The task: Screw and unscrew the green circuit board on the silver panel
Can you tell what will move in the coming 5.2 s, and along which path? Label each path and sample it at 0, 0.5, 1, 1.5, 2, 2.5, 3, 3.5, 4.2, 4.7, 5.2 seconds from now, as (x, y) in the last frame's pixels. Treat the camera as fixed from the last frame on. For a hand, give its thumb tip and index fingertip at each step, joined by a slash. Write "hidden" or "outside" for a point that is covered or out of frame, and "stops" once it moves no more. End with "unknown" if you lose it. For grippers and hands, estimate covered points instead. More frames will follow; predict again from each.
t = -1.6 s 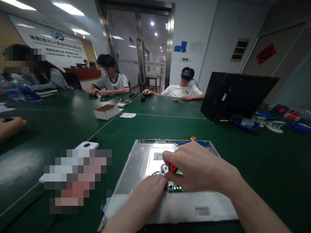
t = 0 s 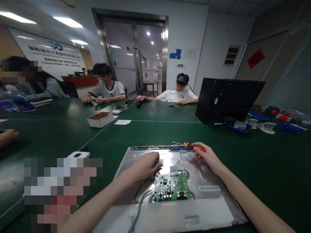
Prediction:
orange and black screwdriver: (192, 147) (198, 142) (200, 143) (200, 143) (198, 144) (197, 140) (198, 151) (194, 154) (190, 154) stops
left hand: (159, 165)/(157, 166) (168, 160)/(170, 162) (181, 166)/(182, 168) (183, 172)/(185, 173) (185, 174)/(187, 174) (187, 176)/(187, 174) (183, 175)/(187, 175) (184, 176)/(187, 175) (183, 175)/(187, 175) stops
right hand: (193, 147)/(191, 146) (200, 143)/(199, 143) (202, 144)/(202, 144) (202, 144)/(204, 145) (200, 146)/(201, 146) (203, 132)/(199, 135) (197, 144)/(198, 137) (194, 149)/(195, 141) (190, 154)/(188, 140) (187, 154)/(187, 140) (185, 155)/(187, 141)

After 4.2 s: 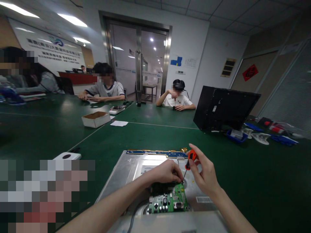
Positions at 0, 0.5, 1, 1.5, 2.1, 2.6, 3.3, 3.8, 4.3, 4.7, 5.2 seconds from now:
right hand: (189, 161)/(187, 146) (185, 161)/(187, 146) (183, 161)/(187, 147) (189, 159)/(188, 145) (193, 158)/(190, 147) (190, 157)/(192, 151) (191, 158)/(192, 147) (193, 158)/(191, 145) (186, 161)/(189, 149) (190, 161)/(188, 147) (187, 163)/(188, 150)

